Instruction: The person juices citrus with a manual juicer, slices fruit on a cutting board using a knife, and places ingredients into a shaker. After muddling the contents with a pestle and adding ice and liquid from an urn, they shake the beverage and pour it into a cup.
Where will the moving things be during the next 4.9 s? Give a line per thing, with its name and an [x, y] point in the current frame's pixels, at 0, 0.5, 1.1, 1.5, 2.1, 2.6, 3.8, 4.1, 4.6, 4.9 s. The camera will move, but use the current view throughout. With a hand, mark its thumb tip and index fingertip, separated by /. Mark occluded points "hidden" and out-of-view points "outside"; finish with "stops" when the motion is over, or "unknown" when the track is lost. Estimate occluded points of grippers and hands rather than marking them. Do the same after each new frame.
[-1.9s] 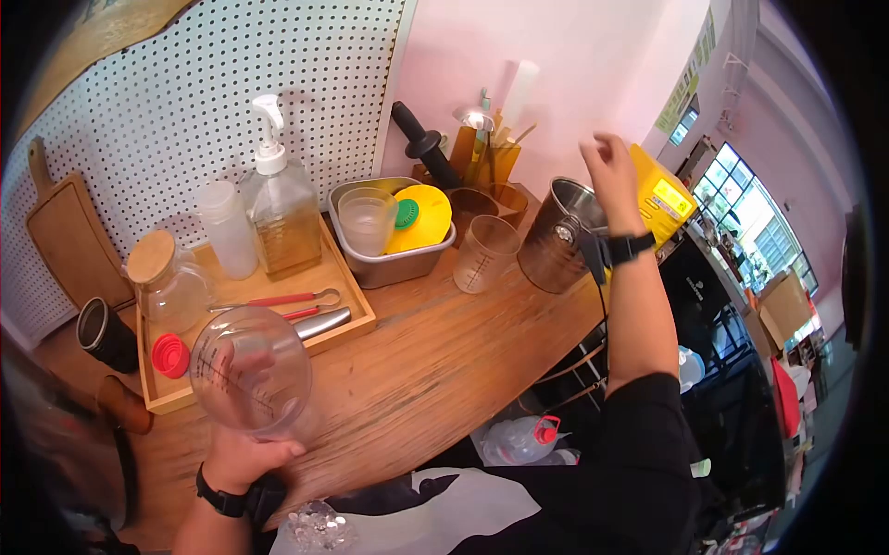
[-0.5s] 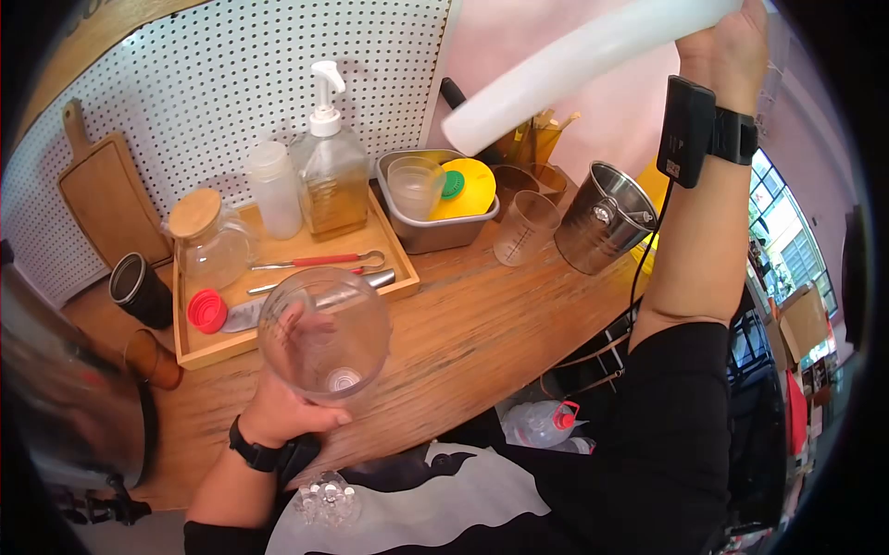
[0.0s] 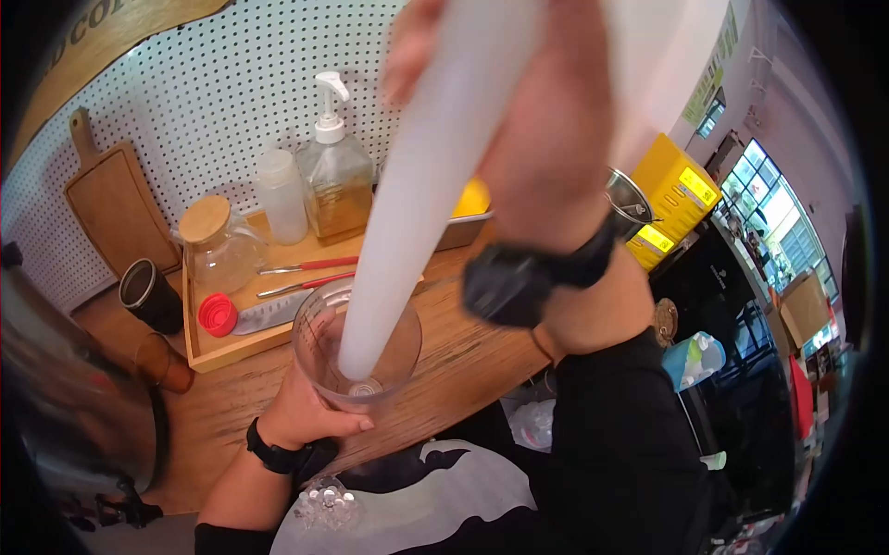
clear plastic shaker cup: [357, 350] [330, 386] [350, 404] [412, 369] [426, 378] [431, 384] [431, 387] [430, 389] [425, 371] [356, 372]
white plastic pestle: [424, 166] [333, 242] [463, 222] [302, 249] [274, 309] [275, 315] [331, 321] [310, 317] [368, 212] [481, 209]
left hand: [373, 426]/[335, 303] [365, 429]/[353, 319] [400, 437]/[406, 331] [382, 440]/[388, 323] [384, 446]/[390, 330] [384, 446]/[391, 333] [385, 446]/[392, 333] [385, 447]/[391, 334] [382, 441]/[386, 324] [382, 439]/[377, 310]
right hand: outside [361, 310]/[317, 146] [389, 332]/[372, 102] [448, 314]/[430, 99] [482, 356]/[416, 149] [469, 360]/[407, 165] [496, 358]/[464, 284] [470, 369]/[422, 278] [520, 315]/[473, 101] [441, 341]/[410, 168]

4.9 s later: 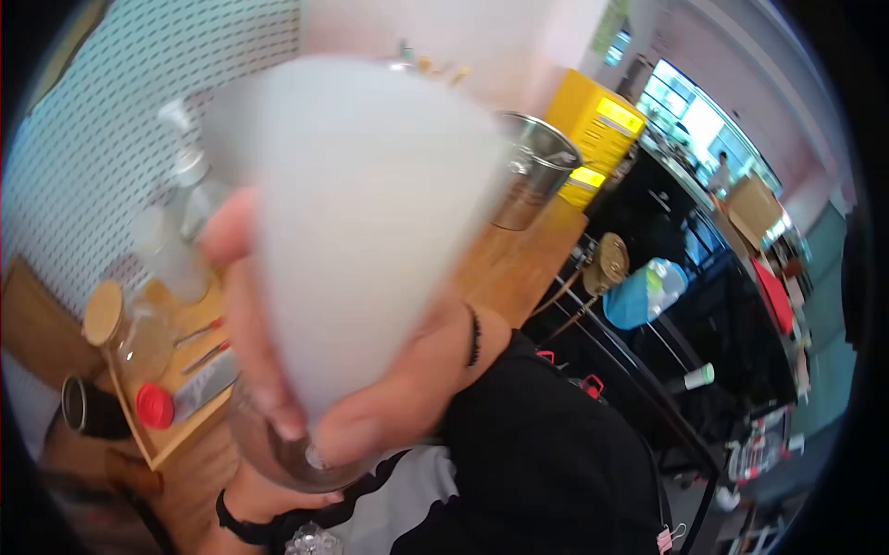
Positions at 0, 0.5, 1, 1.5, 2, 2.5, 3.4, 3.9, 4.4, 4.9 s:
clear plastic shaker cup: [294, 447] [324, 468] [337, 454] [361, 425] [356, 436] [356, 437] [365, 440] [367, 441] [364, 440] [321, 426]
white plastic pestle: [354, 243] [249, 274] [274, 332] [297, 394] [279, 426] [296, 424] [297, 432] [299, 429] [309, 423] [294, 411]
left hand: [350, 506]/[292, 369] [448, 463]/[435, 310] [356, 484]/[320, 373] [353, 494]/[299, 384] [351, 495]/[293, 388] [351, 495]/[293, 388] [354, 500]/[294, 390] [353, 501]/[296, 392] [353, 501]/[294, 390] [323, 477]/[258, 378]
right hand: [343, 473]/[190, 266] [276, 469]/[236, 407] [324, 463]/[223, 145] [402, 451]/[206, 155] [399, 491]/[139, 324] [418, 496]/[149, 310] [417, 502]/[149, 344] [409, 511]/[173, 345] [434, 503]/[186, 344] [426, 472]/[209, 357]

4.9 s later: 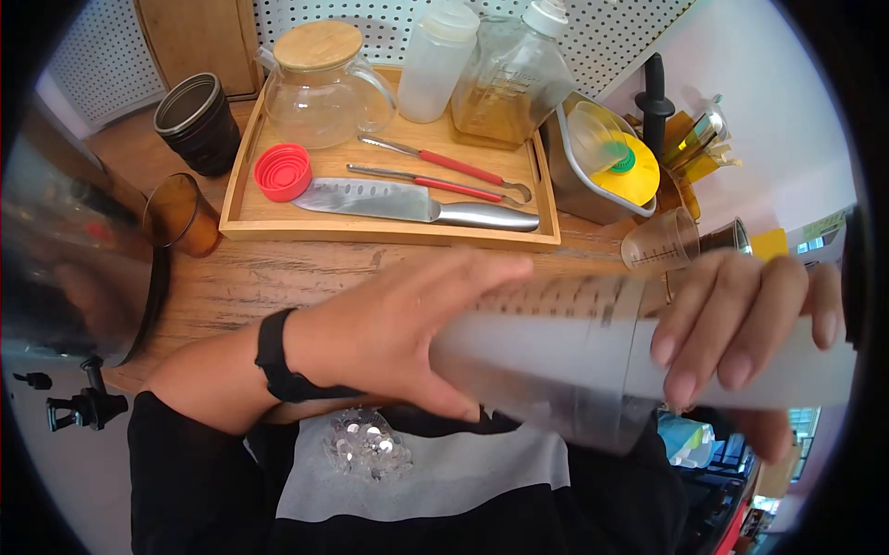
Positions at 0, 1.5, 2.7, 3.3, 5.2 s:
clear plastic shaker cup: [545, 358] [540, 308] stops
white plastic pestle: [667, 361] [622, 322] [629, 318] [613, 310] [609, 320]
left hand: [465, 397]/[531, 263] [455, 371]/[500, 225] stops
right hand: [729, 470]/[815, 322] [710, 367]/[762, 338] [752, 343]/[776, 334] [757, 342]/[746, 299] [743, 308]/[743, 298]

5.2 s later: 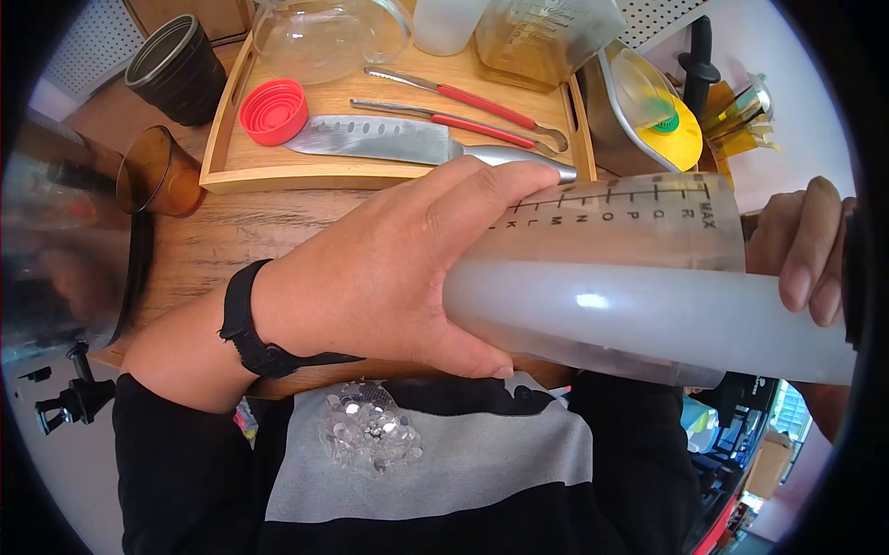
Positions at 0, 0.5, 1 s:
white plastic pestle: [674, 315] [668, 300] [672, 333]
right hand: [819, 336]/[819, 323] [797, 356]/[801, 334] [812, 360]/[812, 350]

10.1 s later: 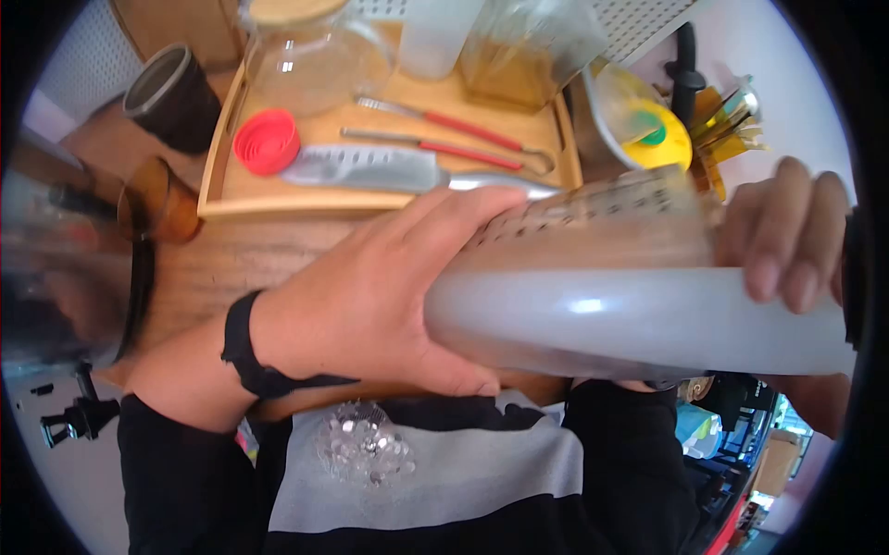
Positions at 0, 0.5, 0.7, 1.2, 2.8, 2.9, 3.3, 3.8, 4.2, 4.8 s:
clear plastic shaker cup: [572, 280] [566, 267] [561, 264] [568, 267] hidden hidden [560, 275] [565, 273] stops
white plastic pestle: hidden [823, 325] [817, 318] [790, 319] [822, 355] [825, 354] [812, 342] [710, 358] hidden [675, 326]

